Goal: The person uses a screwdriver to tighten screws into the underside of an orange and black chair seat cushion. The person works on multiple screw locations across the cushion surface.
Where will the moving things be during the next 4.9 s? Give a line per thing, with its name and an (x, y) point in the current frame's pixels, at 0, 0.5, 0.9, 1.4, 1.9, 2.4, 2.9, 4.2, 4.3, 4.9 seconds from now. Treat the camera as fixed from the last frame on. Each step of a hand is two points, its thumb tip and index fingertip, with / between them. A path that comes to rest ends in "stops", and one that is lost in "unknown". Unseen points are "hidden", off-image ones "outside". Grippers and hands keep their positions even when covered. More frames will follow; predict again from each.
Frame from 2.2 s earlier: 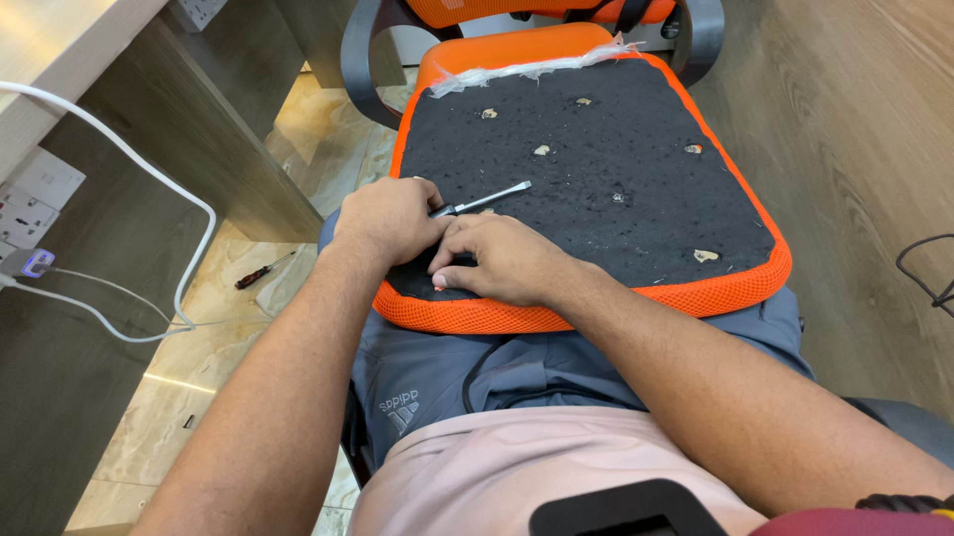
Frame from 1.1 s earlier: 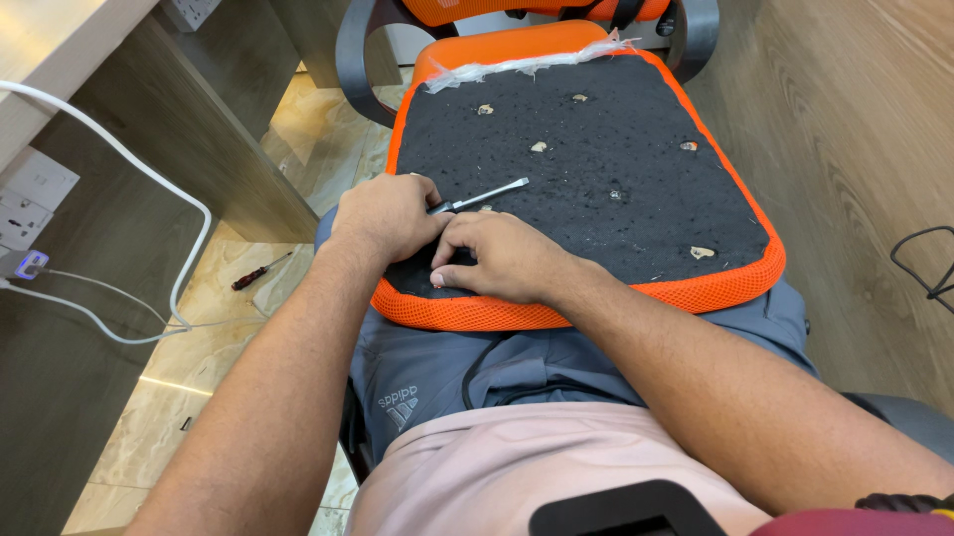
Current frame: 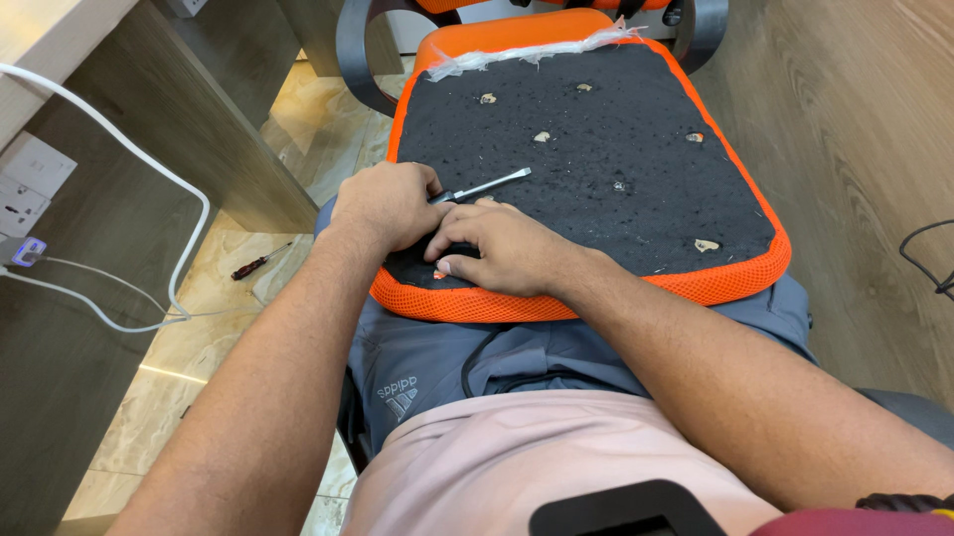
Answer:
large black-handled flathead screwdriver: (449, 198) (447, 198) (447, 196) (448, 197) (447, 194) (440, 196) (462, 212) (459, 147) (452, 148) (428, 153)
left hand: (448, 212)/(432, 200) (445, 211)/(430, 198) (442, 212)/(430, 199) (446, 211)/(431, 197) (447, 209)/(429, 195) (452, 206)/(432, 195) (455, 237)/(444, 208) (449, 246)/(432, 237) stops
right hand: (440, 276)/(430, 263) (437, 276)/(426, 256) (436, 271)/(437, 262) (435, 270)/(439, 257) (433, 274)/(438, 260) (452, 222)/(456, 202) (483, 211)/(473, 203) (449, 169)/(441, 165) (445, 172)/(436, 168) (429, 180)/(420, 188)

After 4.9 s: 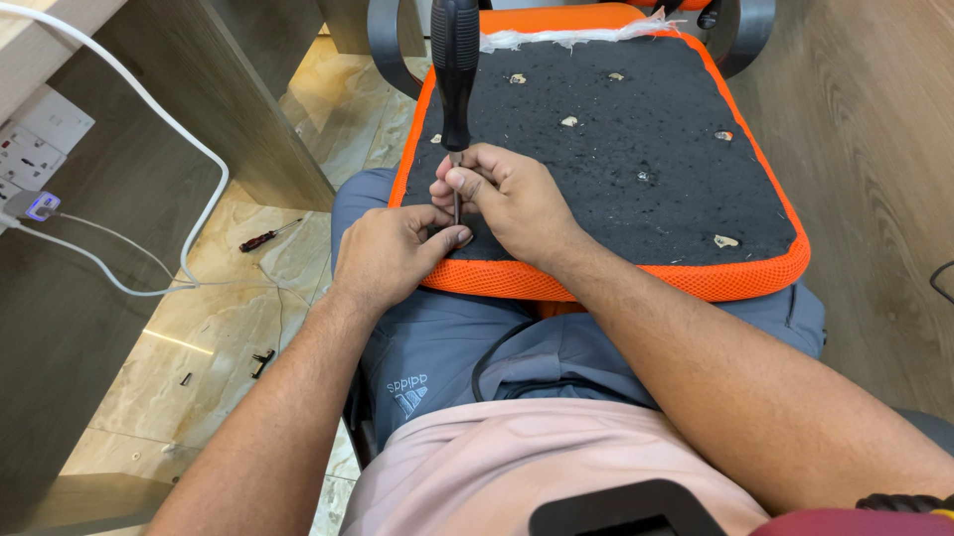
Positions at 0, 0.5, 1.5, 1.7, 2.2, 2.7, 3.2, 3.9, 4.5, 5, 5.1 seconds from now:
right hand: (454, 171)/(443, 179) (467, 128)/(446, 98) (435, 162)/(435, 118) (452, 158)/(443, 110) (451, 158)/(442, 111) (441, 150)/(438, 115) (437, 151)/(437, 107) (438, 152)/(429, 124) (455, 135)/(430, 98) (434, 148)/(430, 120) (433, 153)/(445, 124)

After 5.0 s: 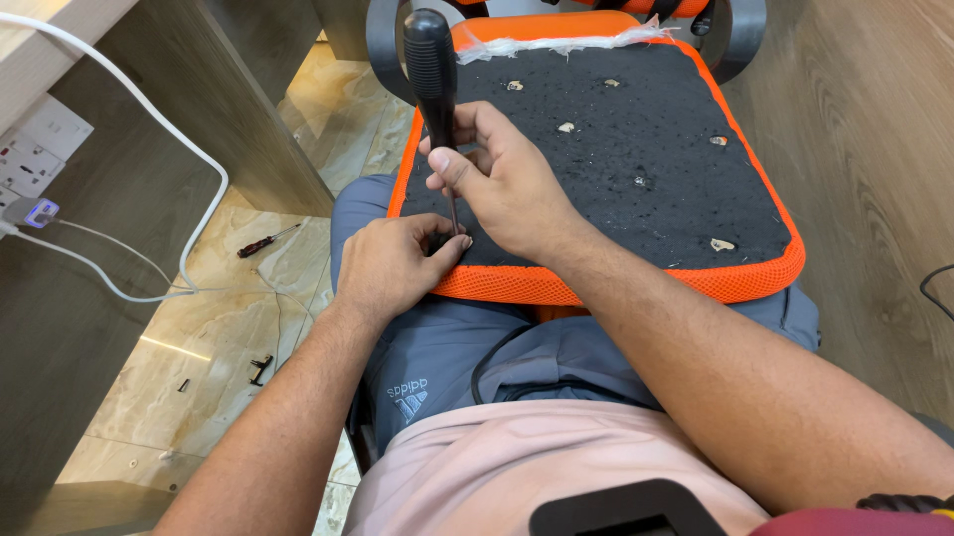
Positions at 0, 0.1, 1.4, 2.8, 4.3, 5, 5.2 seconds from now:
large black-handled flathead screwdriver: (443, 143) (450, 146) (449, 147) (458, 151) (474, 133) (457, 146) (456, 146)
left hand: (465, 244)/(452, 240) (465, 245)/(452, 238) (466, 247)/(454, 239) (430, 247)/(447, 237) (439, 248)/(452, 238) (464, 246)/(450, 240) (464, 247)/(451, 241)
right hand: (435, 153)/(432, 126) (435, 158)/(446, 129) (435, 160)/(452, 142) (438, 168)/(451, 141) (463, 133)/(467, 106) (447, 154)/(446, 120) (446, 154)/(442, 120)

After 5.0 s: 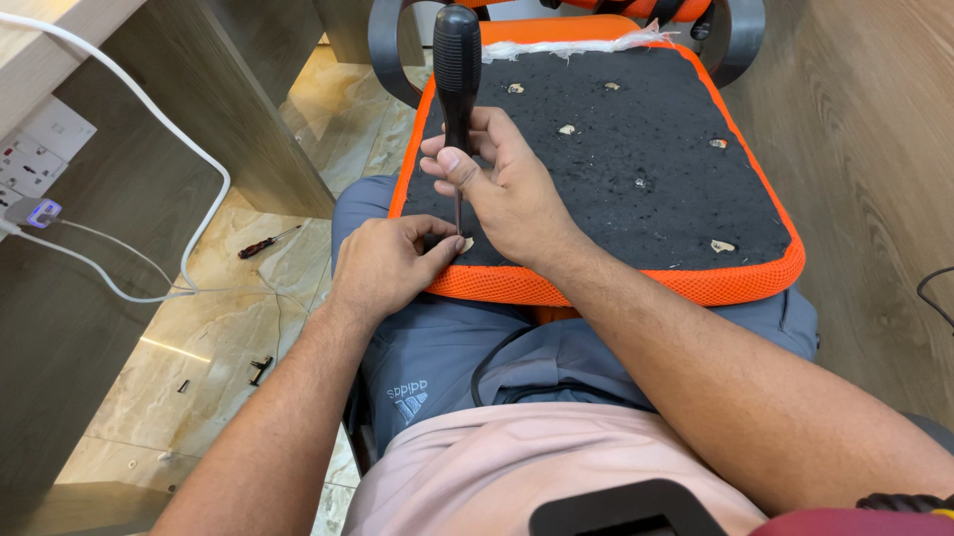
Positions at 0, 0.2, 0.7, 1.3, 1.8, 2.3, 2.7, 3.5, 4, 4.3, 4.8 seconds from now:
left hand: (464, 244)/(449, 238) (463, 245)/(451, 239) (454, 249)/(448, 242) (436, 248)/(448, 235) (435, 247)/(447, 234) (433, 246)/(448, 235) (433, 247)/(445, 234) (434, 247)/(449, 238) (435, 248)/(447, 239) (436, 249)/(447, 237) (443, 248)/(448, 237)
right hand: (448, 152)/(447, 118) (447, 151)/(443, 117) (428, 165)/(435, 133) (433, 161)/(440, 137) (444, 152)/(443, 113) (449, 145)/(428, 128) (449, 151)/(432, 129) (463, 145)/(450, 118) (460, 145)/(444, 131) (446, 162)/(453, 141) (451, 154)/(446, 123)

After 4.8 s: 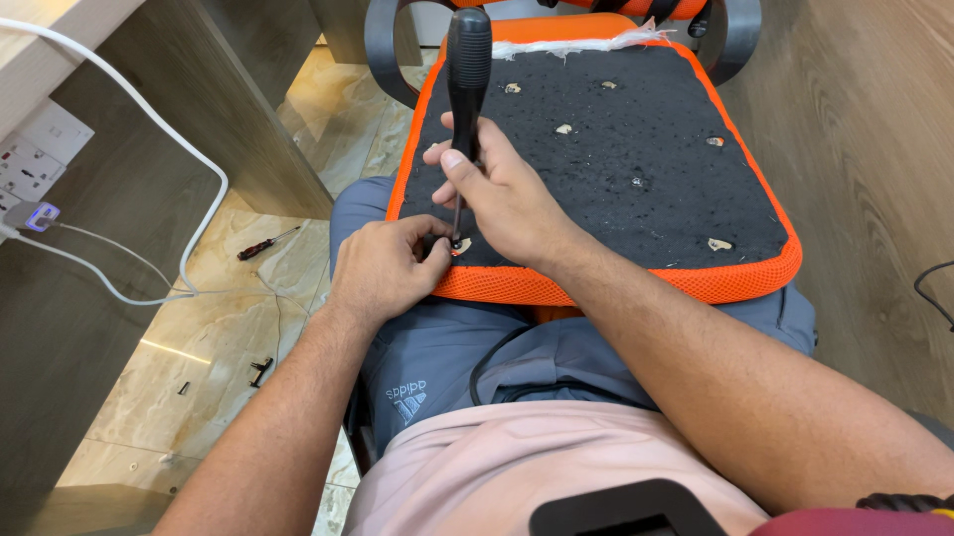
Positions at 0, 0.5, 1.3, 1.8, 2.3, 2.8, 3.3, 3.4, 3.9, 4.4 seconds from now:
large black-handled flathead screwdriver: (464, 147) (450, 146) (461, 146) (451, 146) (459, 145) (440, 153) (442, 156) (442, 156) (445, 162) (487, 143)
right hand: (450, 153)/(444, 123) (445, 153)/(429, 138) (443, 157)/(448, 138) (439, 154)/(443, 129) (442, 153)/(443, 138) (432, 168)/(431, 138) (433, 172)/(436, 141) (438, 174)/(443, 145) (434, 180)/(421, 143) (473, 148)/(475, 114)

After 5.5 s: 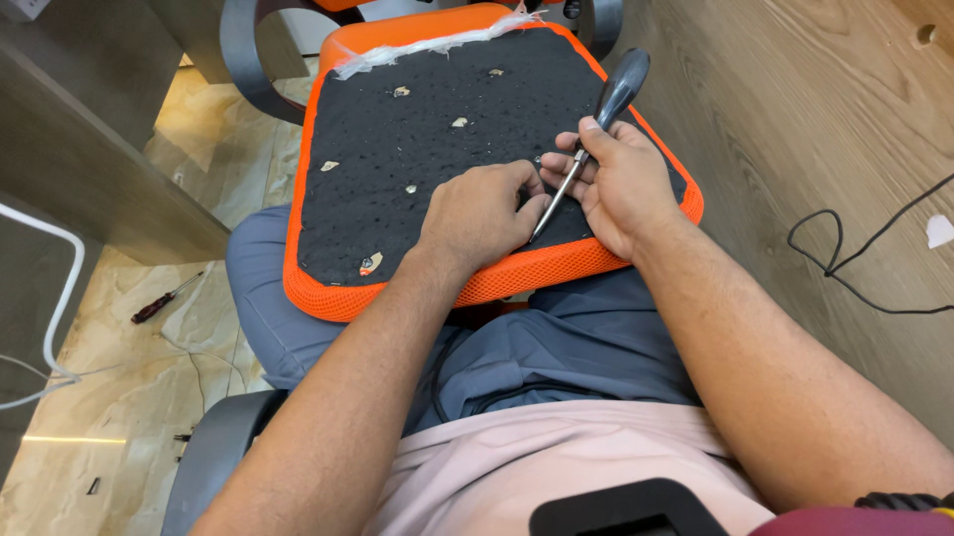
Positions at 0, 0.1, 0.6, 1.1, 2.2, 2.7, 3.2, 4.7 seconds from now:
large black-handled flathead screwdriver: (592, 140) (584, 144) (490, 174) (455, 200) (455, 200) (454, 200) (440, 200) (432, 201)
long black screw: hidden hidden hidden hidden hidden (523, 160) (547, 148) hidden
left hand: (542, 204)/(529, 200) (532, 194)/(528, 194) (464, 158)/(473, 150) (484, 173)/(455, 139) (462, 165)/(463, 163) (499, 215)/(472, 196) (478, 194)/(453, 187) (468, 190)/(446, 184)
right hand: (590, 121)/(583, 130) (579, 124)/(574, 135) (483, 196)/(476, 186) (455, 217)/(454, 205) (461, 188)/(456, 204) (525, 175)/(515, 176) (548, 158)/(540, 143) (536, 210)/(525, 200)

